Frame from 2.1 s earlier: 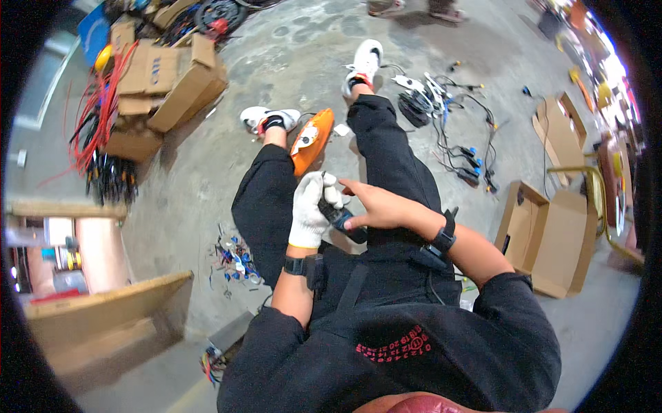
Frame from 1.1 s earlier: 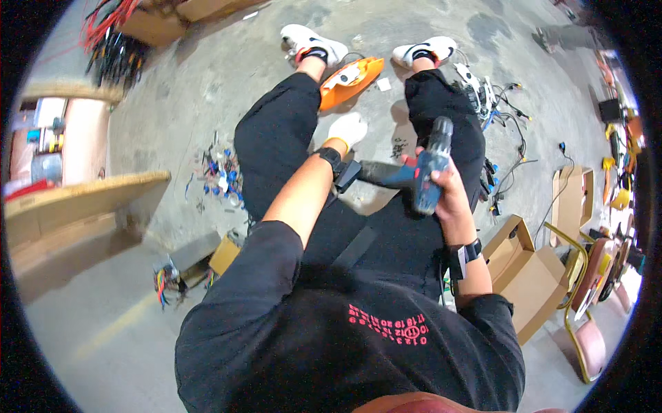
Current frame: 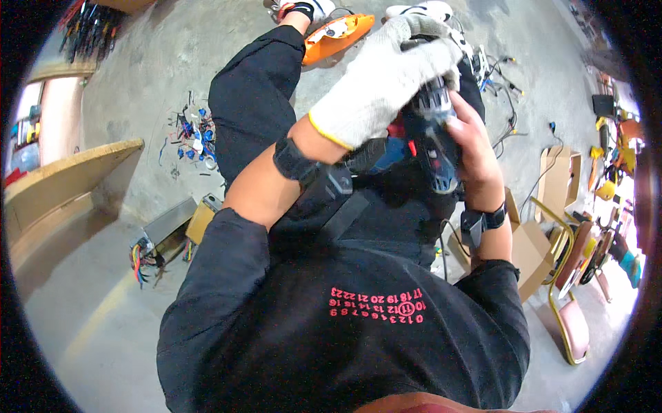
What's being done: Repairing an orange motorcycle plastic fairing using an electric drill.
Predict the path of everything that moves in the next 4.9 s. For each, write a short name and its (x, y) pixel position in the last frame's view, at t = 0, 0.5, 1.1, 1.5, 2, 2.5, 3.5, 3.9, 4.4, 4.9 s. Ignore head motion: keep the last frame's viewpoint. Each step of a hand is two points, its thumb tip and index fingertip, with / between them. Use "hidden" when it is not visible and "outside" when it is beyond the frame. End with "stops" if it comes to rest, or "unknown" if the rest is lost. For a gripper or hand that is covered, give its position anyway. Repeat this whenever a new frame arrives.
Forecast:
blue and black cordless drill: (431, 139) (480, 158) (430, 206) (405, 204) (413, 206) (431, 247) (420, 179) (410, 143) (408, 188) (485, 215)
left hand: (452, 54)/(455, 40) (441, 39)/outside (416, 387)/(474, 333) (390, 222)/(385, 188) (410, 237)/(434, 185) (450, 286)/(484, 262) (429, 239)/(456, 179) (366, 39)/(369, 51) (428, 226)/(450, 179) (412, 322)/(485, 238)
right hand: (447, 122)/(420, 87) (402, 152)/(431, 114) (477, 188)/(454, 140) (457, 194)/(435, 149) (434, 218)/(413, 178) (425, 231)/(408, 193) (401, 228)/(388, 192) (403, 173)/(375, 147) (441, 188)/(399, 180) (483, 226)/(411, 196)

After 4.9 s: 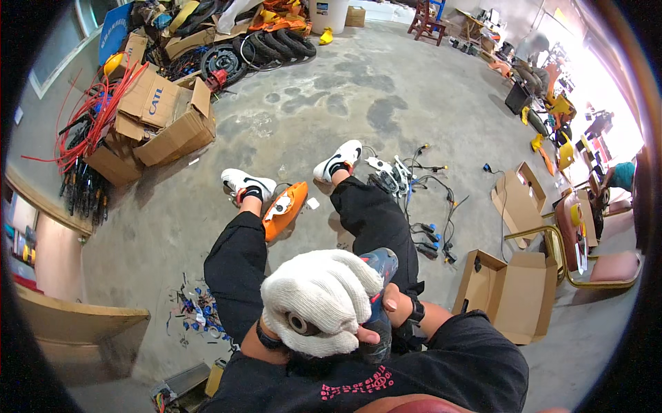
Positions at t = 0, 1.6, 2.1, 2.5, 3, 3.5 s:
blue and black cordless drill: (374, 294) (359, 280) (359, 287) (350, 290) (355, 299) (377, 288)
left hand: (344, 363)/(360, 305) (334, 252)/(322, 260) (333, 266)/(325, 269) (348, 235)/(333, 237) (371, 257)/(354, 237) (392, 278)/(383, 253)
right hand: (395, 300)/(336, 306) (371, 290)/(361, 303) (372, 300)/(351, 306) (377, 278)/(364, 290) (388, 288)/(362, 283) (387, 279)/(374, 289)

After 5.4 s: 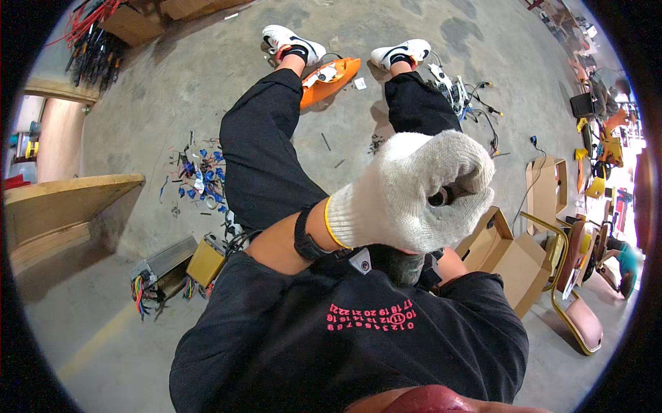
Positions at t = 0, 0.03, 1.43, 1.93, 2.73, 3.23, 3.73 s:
blue and black cordless drill: (434, 206) (435, 207) (420, 176) (407, 183) (440, 195) (418, 234) (422, 218)
left hand: (470, 203)/(480, 177) (470, 200)/(479, 174) (399, 131)/(385, 95) (458, 187)/(453, 145) (437, 189)/(456, 137) (447, 231)/(444, 214) (451, 238)/(448, 217)
right hand: (428, 206)/(427, 214) (426, 204)/(425, 213) (442, 198)/(387, 161) (436, 230)/(406, 217) (406, 229)/(394, 199) (384, 124)/(374, 103) (410, 252)/(407, 224)

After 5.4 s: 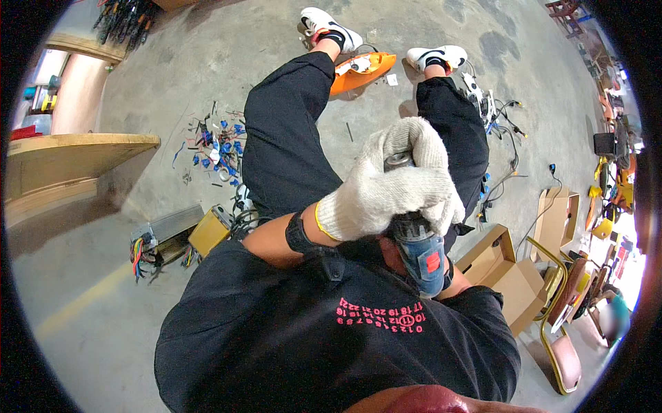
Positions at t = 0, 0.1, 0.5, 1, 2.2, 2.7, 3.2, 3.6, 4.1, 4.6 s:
blue and black cordless drill: (419, 246) (421, 241) (429, 188) (372, 162) (368, 165) (372, 165) (375, 156) (385, 131) (385, 142) (378, 153)
left hand: (443, 178)/(423, 172) (441, 163)/(422, 164) (404, 157)/(411, 139) (388, 118)/(381, 108) (387, 132)/(381, 123) (391, 135)/(386, 124) (380, 131)/(376, 123) (376, 125)/(372, 107) (310, 86)/(370, 85) (331, 82)/(381, 95)
right hand: (404, 208)/(387, 198) (387, 232)/(385, 205) (419, 223)/(389, 181) (365, 153)/(358, 166) (361, 167)/(358, 179) (364, 162)/(361, 171) (360, 165)/(361, 173) (364, 157)/(376, 148) (379, 163)/(401, 148) (368, 169)/(386, 141)

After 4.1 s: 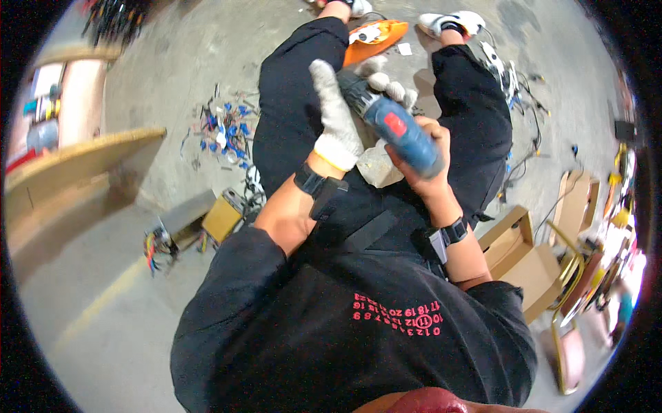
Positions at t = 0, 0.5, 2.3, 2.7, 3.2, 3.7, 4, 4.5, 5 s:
blue and black cordless drill: (396, 126) (389, 136) (397, 140) (383, 142) (400, 133) (408, 131) (398, 129) (390, 133) (388, 122)
left hand: (306, 67)/(375, 61) (330, 60)/(389, 73) (384, 88)/(413, 102) (379, 91)/(398, 106) (367, 71)/(415, 107) (374, 76)/(418, 110) (387, 81)/(415, 110) (343, 68)/(378, 81) (348, 63)/(355, 74)
right hand: (391, 148)/(415, 131) (379, 152)/(398, 122) (382, 155)/(384, 137) (385, 155)/(398, 122) (384, 145)/(385, 132) (390, 148)/(393, 134) (398, 133)/(392, 134) (372, 165)/(370, 139) (372, 148)/(374, 122)

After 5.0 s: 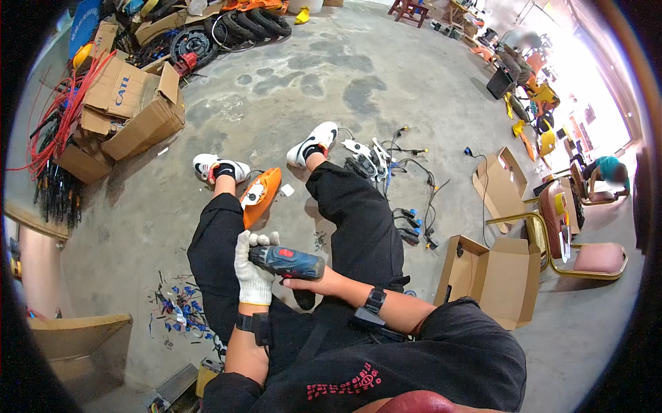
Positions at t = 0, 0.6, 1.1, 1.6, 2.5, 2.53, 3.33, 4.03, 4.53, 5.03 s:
blue and black cordless drill: (288, 262) (290, 244) (306, 329) (308, 365) (252, 328) (249, 327) (260, 325) (263, 328) (261, 330) (372, 271)
left hand: (241, 234)/(248, 240) (273, 239)/(266, 238) (319, 347)/(303, 342) (316, 379)/(305, 375) (230, 306)/(226, 305) (229, 305)/(224, 304) (240, 304)/(234, 301) (247, 312)/(241, 307) (248, 310)/(238, 308) (223, 344)/(223, 324)
right hand: (286, 286)/(279, 266) (285, 258)/(289, 255) (296, 326)/(292, 315) (306, 362)/(301, 352) (252, 318)/(260, 333) (248, 317)/(256, 333) (260, 325)/(264, 328) (263, 329)/(273, 334) (261, 323)/(271, 334) (393, 290)/(370, 287)

